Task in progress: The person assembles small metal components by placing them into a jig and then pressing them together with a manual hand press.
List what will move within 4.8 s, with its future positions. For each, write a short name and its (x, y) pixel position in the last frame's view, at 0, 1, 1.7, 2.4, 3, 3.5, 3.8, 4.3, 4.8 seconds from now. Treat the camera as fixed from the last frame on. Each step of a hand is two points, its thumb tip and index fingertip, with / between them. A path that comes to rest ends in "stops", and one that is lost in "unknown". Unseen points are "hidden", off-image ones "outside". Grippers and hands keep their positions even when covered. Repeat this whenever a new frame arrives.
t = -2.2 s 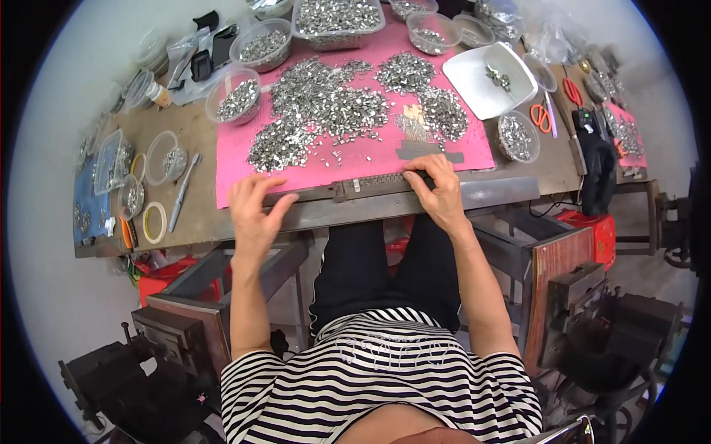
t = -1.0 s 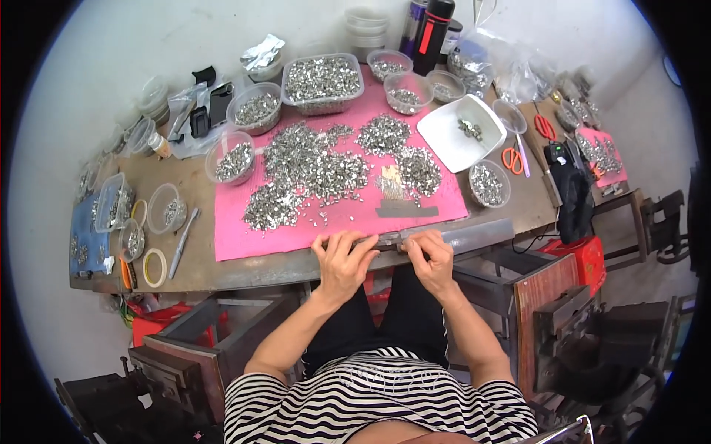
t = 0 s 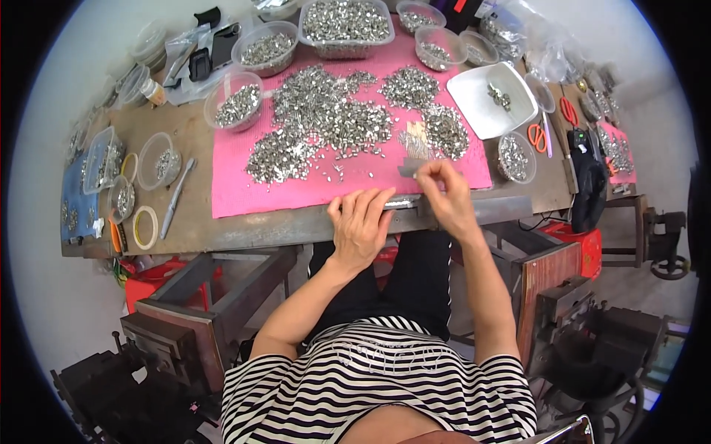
left hand: (388, 213)/(389, 188) (359, 122)/(361, 110) (360, 91)/(360, 88) (385, 165)/(388, 160) (368, 172)/(371, 169) (359, 175)/(364, 172) (361, 174)/(358, 170) (360, 168)/(355, 165) (384, 189)/(383, 186)
right hand: (419, 174)/(420, 172) (408, 137)/(407, 132) (398, 162)/(400, 162) (402, 179)/(403, 173) (408, 199)/(410, 195) (409, 200)/(410, 196) (411, 202)/(410, 197) (390, 159)/(391, 151) (388, 157)/(389, 153)

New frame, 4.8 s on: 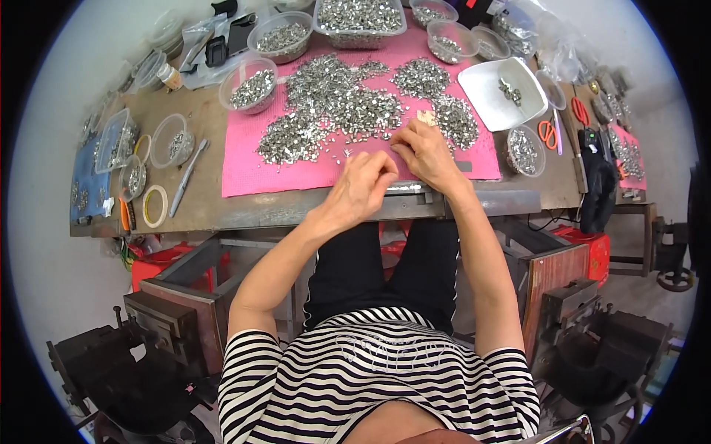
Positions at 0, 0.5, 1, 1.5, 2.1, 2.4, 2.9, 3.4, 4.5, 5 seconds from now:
narrow metal jig with a row of silver links: (392, 190) (409, 189) (413, 188) (390, 188) (387, 190) (398, 188) stops
left hand: (391, 175)/(390, 172) (401, 184)/(400, 180) (401, 194)/(402, 182) (387, 198)/(392, 165) (391, 196)/(392, 163) (413, 154)/(411, 148) (419, 144)/(417, 137) (399, 155)/(408, 147) (391, 182)/(399, 163) (394, 183)/(405, 163)
right hand: (396, 145)/(397, 141) (405, 155)/(408, 151) (419, 167)/(420, 164) (407, 187)/(409, 183) (406, 195)/(405, 186) (432, 182)/(430, 170) (444, 171)/(442, 161) (429, 161)/(425, 147) (427, 159)/(426, 153) (428, 171)/(432, 167)

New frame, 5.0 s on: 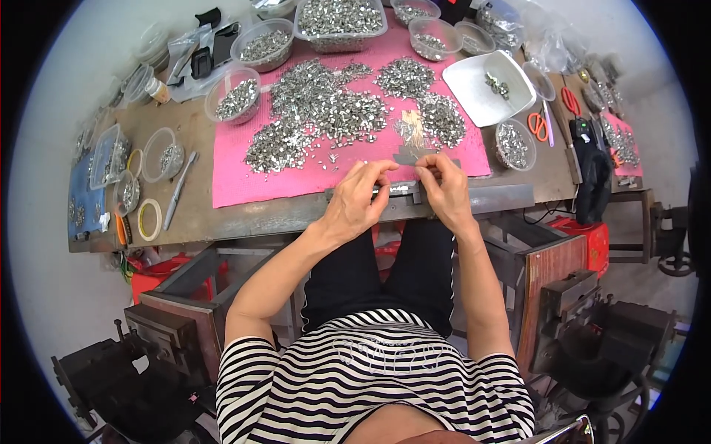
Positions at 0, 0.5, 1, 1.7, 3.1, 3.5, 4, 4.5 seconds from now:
left hand: (383, 184)/(392, 164) (385, 185)/(398, 163) (385, 185)/(396, 163) (386, 196)/(392, 178) stops
right hand: (417, 170)/(420, 167) (405, 185)/(407, 184) (404, 185)/(406, 184) (401, 189)/(405, 183) (408, 201)/(401, 191) stops

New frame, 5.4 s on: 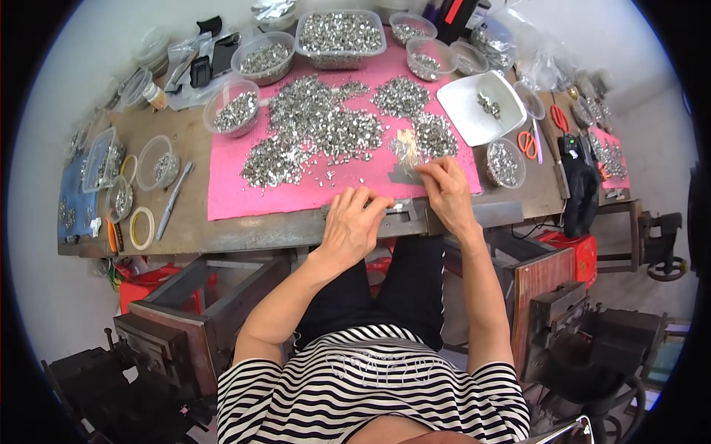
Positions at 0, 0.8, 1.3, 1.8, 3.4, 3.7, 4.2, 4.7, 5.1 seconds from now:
narrow metal jig with a row of silver links: hidden (392, 208) (390, 208) (387, 208) (389, 208) (387, 209) (394, 207) (391, 209) (349, 212)
right hand: (424, 176)/(420, 170) (410, 175)/(412, 171) (406, 198)/(409, 195) (404, 204)/(407, 201) (398, 203)/(403, 201) (399, 204)/(398, 197) (416, 194)/(412, 188) (407, 181)/(402, 173) (338, 176)/(331, 169)

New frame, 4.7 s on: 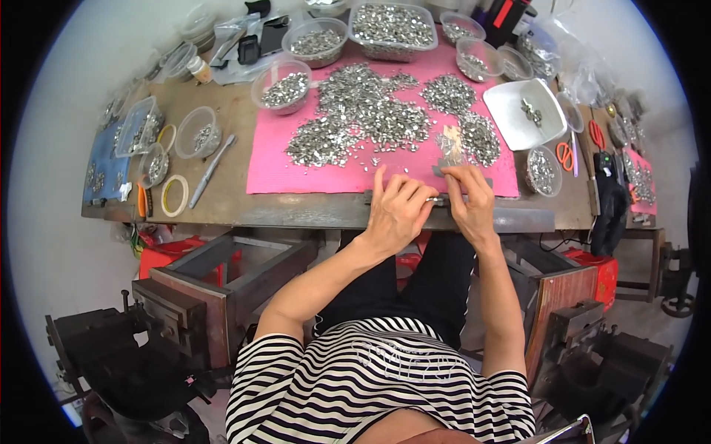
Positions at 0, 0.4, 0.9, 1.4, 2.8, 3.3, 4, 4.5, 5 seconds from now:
narrow metal jig with a row of silver links: (433, 201) (393, 201) stops
left hand: (426, 203)/(428, 195) (403, 201)/(405, 192) (379, 174)/(373, 168) (372, 168)/(371, 164) (379, 174)/(379, 169) (381, 164)/(378, 159) (376, 170)/(371, 165) (382, 170)/(380, 167) (388, 183)/(387, 178)
right hand: (449, 177)/(445, 169) (381, 164)/(376, 157) (392, 168)/(397, 162) (393, 163)/(400, 157) (406, 196)/(409, 192) (411, 174)/(410, 169) (421, 168)/(422, 164) (425, 178)/(425, 173) (415, 198)/(415, 193)

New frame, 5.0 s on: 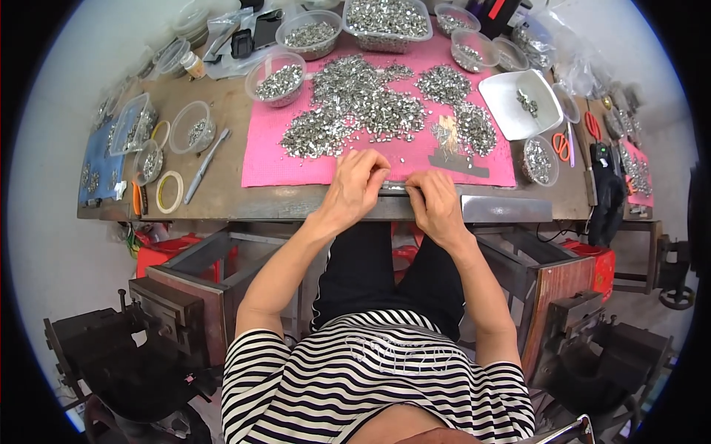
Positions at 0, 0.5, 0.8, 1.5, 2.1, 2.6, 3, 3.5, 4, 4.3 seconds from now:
left hand: (384, 173)/(383, 168) (396, 189)/(396, 182) (399, 190)/(398, 184) (346, 95)/(344, 86) (386, 154)/(394, 148) (369, 157)/(381, 151) (363, 150)/(368, 141) (370, 156)/(366, 152) (409, 184)/(407, 179) (410, 188)/(407, 183)
right hand: (411, 188)/(412, 182) (424, 176)/(422, 170) (390, 143)/(385, 135) (413, 150)/(415, 147) (428, 165)/(429, 160) (415, 186)/(417, 182) (413, 190)/(414, 183) (401, 156)/(406, 152) (423, 161)/(424, 154) (431, 173)/(434, 168)

